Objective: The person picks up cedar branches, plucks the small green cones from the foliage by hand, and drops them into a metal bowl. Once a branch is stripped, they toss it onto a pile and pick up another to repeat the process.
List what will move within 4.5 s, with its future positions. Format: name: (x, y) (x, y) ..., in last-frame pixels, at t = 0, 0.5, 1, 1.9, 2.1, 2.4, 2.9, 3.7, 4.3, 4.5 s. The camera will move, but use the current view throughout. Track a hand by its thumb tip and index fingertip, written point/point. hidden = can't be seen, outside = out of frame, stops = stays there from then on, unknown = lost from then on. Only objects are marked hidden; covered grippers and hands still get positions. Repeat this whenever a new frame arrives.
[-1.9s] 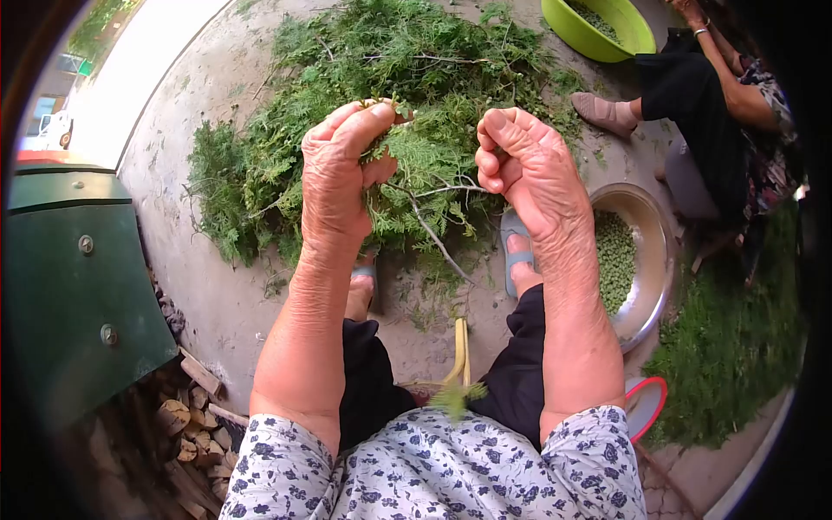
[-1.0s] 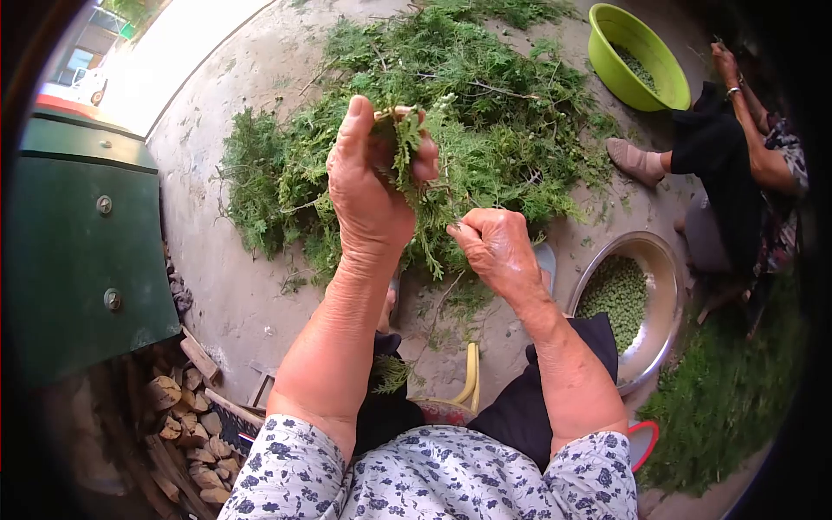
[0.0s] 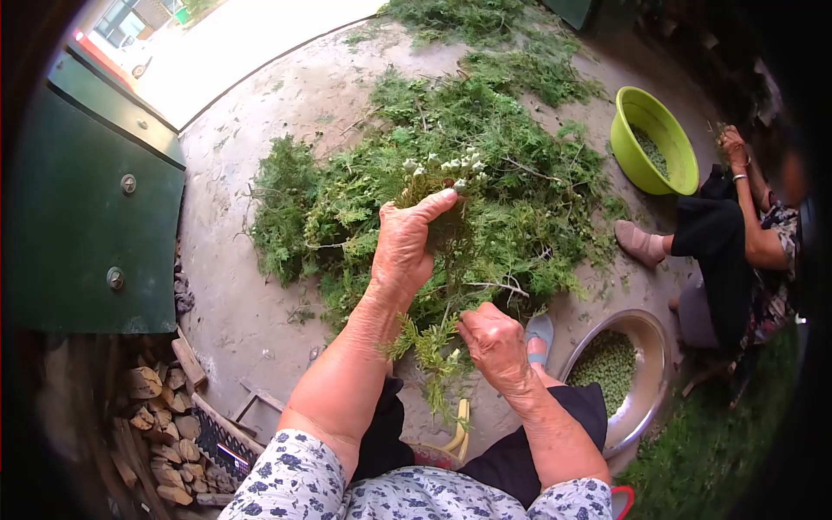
cedar branch with pale cones: (449, 247) (493, 271) (502, 278) (505, 274) (503, 275) (508, 280) (508, 283) (507, 282) (511, 284) (512, 288)
left hand: (451, 193)/(450, 185) (519, 242)/(518, 232) (526, 253)/(524, 247) (534, 258)/(531, 253) (534, 261)/(531, 257) (538, 264)/(539, 250) (538, 267)/(534, 260) (538, 267)/(531, 261) (537, 265)/(528, 260) (541, 272)/(536, 268)
right hand: (460, 326)/(473, 326) (541, 254)/(536, 257) (547, 252)/(538, 254) (533, 257)/(544, 242) (531, 260)/(539, 248) (560, 249)/(545, 249) (572, 250)/(557, 251) (586, 253)/(571, 250) (576, 255)/(557, 257) (583, 252)/(559, 253)

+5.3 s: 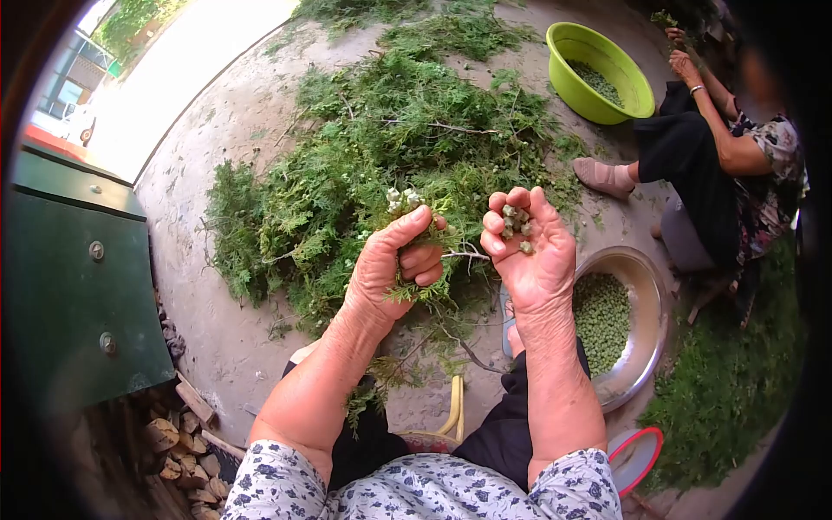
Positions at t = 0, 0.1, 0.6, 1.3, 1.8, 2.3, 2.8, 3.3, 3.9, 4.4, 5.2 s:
cedar branch with pale cones: (419, 270) (418, 270) (415, 269) (419, 262) (421, 260) (422, 255) (419, 264) (419, 268) (423, 266) (433, 279) (447, 286)
handful of small green cones: (516, 226) (506, 235) (467, 254) (499, 233) (510, 227) (501, 236) (498, 228) (491, 239) (629, 271) hidden hidden
left hand: (419, 207)/(434, 225) (418, 207)/(436, 225) (421, 208)/(430, 226) (446, 222)/(447, 232) (453, 229)/(448, 236) (460, 233)/(454, 230) (448, 231)/(437, 234) (450, 235)/(440, 237) (453, 228)/(445, 243) (472, 242)/(466, 249) (497, 277)/(490, 269)
right hand: (534, 194)/(518, 196) (527, 194)/(508, 203) (465, 221)/(452, 235) (475, 217)/(471, 214) (489, 215)/(481, 205) (466, 225)/(464, 214) (498, 207)/(492, 200) (468, 240)/(465, 234) (636, 253)/(635, 255) (647, 268)/(646, 268) (494, 256)/(485, 231)

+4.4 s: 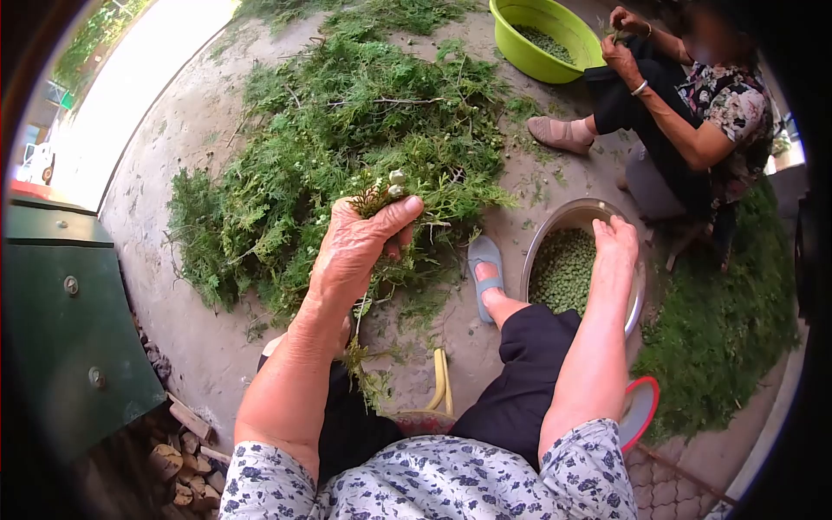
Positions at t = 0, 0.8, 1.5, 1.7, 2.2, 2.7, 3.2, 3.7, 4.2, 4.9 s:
cedar branch with pale cones: (381, 243) (398, 249) (396, 241) (397, 245) (395, 240) (399, 245) (402, 240) (402, 241) (405, 237) (405, 247)
few small green cones: hidden hidden hidden hidden (440, 207) hidden hidden hidden (445, 209) (461, 200)
left hand: (416, 199)/(412, 208) (448, 233)/(441, 226) (434, 224)/(429, 214) (426, 208)/(424, 206) (426, 212)/(421, 213) (423, 210)/(416, 217) (424, 207)/(419, 207) (422, 215)/(421, 218) (423, 209)/(422, 204) (431, 211)/(430, 202)
right hand: (614, 215)/(614, 216) (442, 211)/(429, 187) (435, 220)/(433, 195) (437, 215)/(441, 192) (431, 220)/(442, 197) (433, 214)/(443, 207) (434, 208)/(438, 200) (435, 194)/(424, 191) (456, 185)/(445, 188) (468, 183)/(454, 184)

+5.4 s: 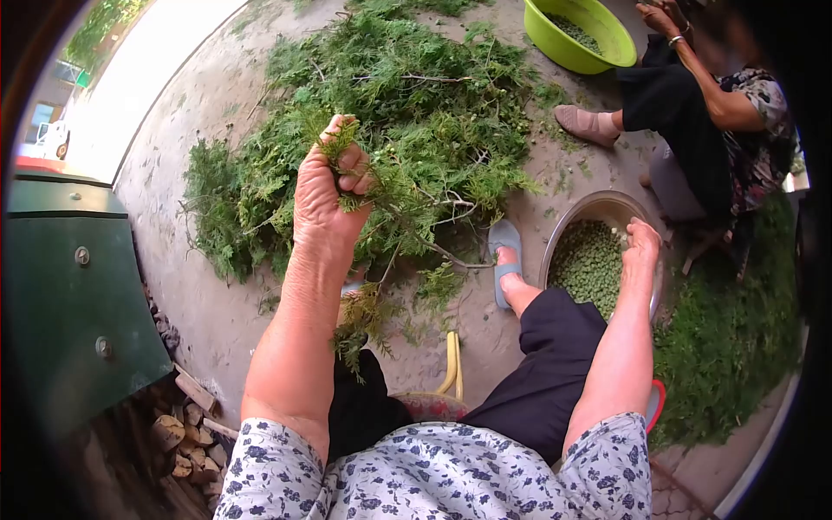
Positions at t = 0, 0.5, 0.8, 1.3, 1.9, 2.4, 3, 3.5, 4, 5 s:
cedar branch with pale cones: (380, 208) (365, 207) (359, 203) (371, 174) (396, 137) (454, 297) hidden hidden hidden hidden
forked cedar branch with green cones: (422, 204) (422, 204) (422, 204) (422, 204) (422, 204) (422, 204) (422, 204) (422, 204) (386, 215) (315, 213)
left hand: (334, 124)/(346, 123) (286, 137)/(293, 139) (277, 140)/(286, 146) (253, 133)/(269, 130) (342, 154)/(351, 147) (230, 146)/(240, 138) (211, 155)/(218, 146) (261, 136)/(269, 131) (300, 133)/(310, 129) (312, 141)/(322, 135)
right hand: (628, 226)/(633, 215) (518, 206)/(518, 177) (437, 244)/(438, 228) (458, 227)/(461, 215) (480, 191)/(486, 182) (481, 304)/(488, 303) outside (524, 174)/(521, 177) (475, 197)/(477, 192) (434, 204)/(434, 225)

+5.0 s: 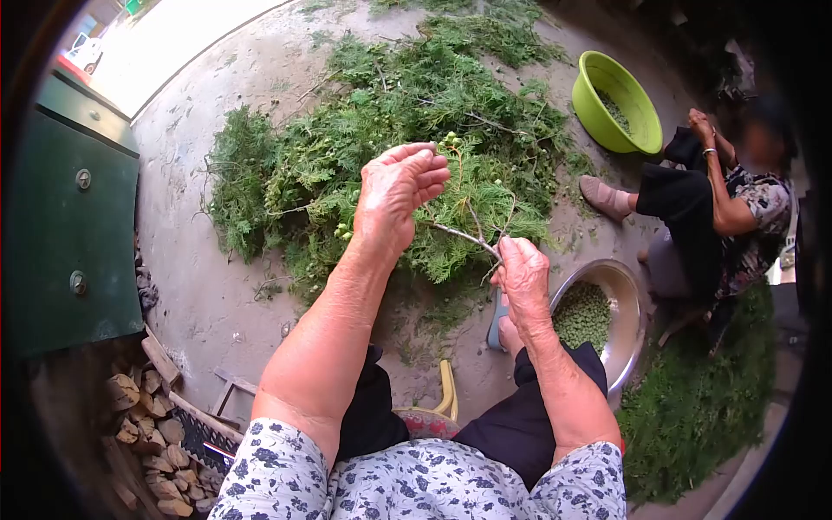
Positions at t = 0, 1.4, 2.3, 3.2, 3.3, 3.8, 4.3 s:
forked cedar branch with green cones: (435, 218) (479, 210) (487, 224) (496, 241) (488, 230) (457, 213) (455, 212)
left hand: (427, 151)/(431, 148) (504, 183)/(503, 177) (509, 189)/(509, 187) (551, 232)/(545, 234) (512, 182)/(512, 183) (435, 172)/(408, 167) (450, 181)/(437, 162)
right hand: (505, 240)/(498, 257) (485, 236)/(483, 237) (550, 194)/(539, 196) (483, 248)/(481, 254) (476, 251)/(474, 261) (464, 268)/(461, 279) (448, 292)/(450, 292)

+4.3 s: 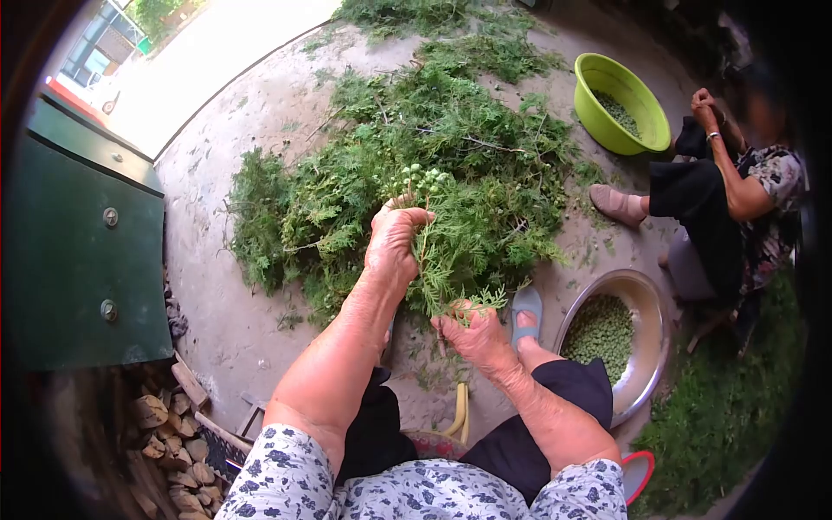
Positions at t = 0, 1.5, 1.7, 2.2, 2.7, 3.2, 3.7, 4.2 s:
forked cedar branch with green cones: (439, 240) (478, 270) (479, 271) (475, 271) (475, 272) (466, 262) (467, 263) (475, 273)
few small green cones: hidden hidden hidden hidden hidden (511, 261) (508, 263) (529, 245)
left hand: (429, 212)/(418, 195) (504, 247)/(504, 239) (504, 242)/(505, 229) (497, 241)/(500, 231) (500, 245)/(503, 238) (477, 214)/(478, 219) (488, 222)/(485, 219) (502, 232)/(500, 228)
right hand: (434, 318)/(438, 318) (511, 226)/(509, 222) (511, 228)/(506, 227) (505, 234)/(504, 232) (515, 224)/(501, 233) (513, 229)/(502, 238) (515, 233)/(501, 234) (507, 239)/(505, 227)

